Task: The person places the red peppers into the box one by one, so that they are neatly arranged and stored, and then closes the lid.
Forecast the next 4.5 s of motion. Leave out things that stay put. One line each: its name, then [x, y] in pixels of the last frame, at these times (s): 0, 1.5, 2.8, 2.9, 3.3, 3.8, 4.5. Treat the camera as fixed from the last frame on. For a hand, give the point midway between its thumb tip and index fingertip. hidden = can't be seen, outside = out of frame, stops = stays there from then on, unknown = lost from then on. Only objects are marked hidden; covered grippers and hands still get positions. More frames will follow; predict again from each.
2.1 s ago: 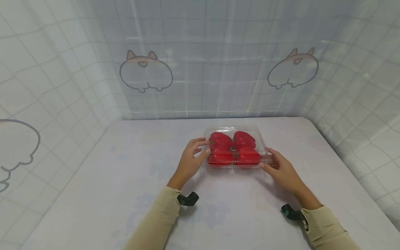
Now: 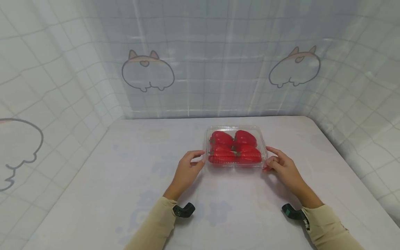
left hand: [200, 157] [201, 160] [202, 164] [202, 165] stops

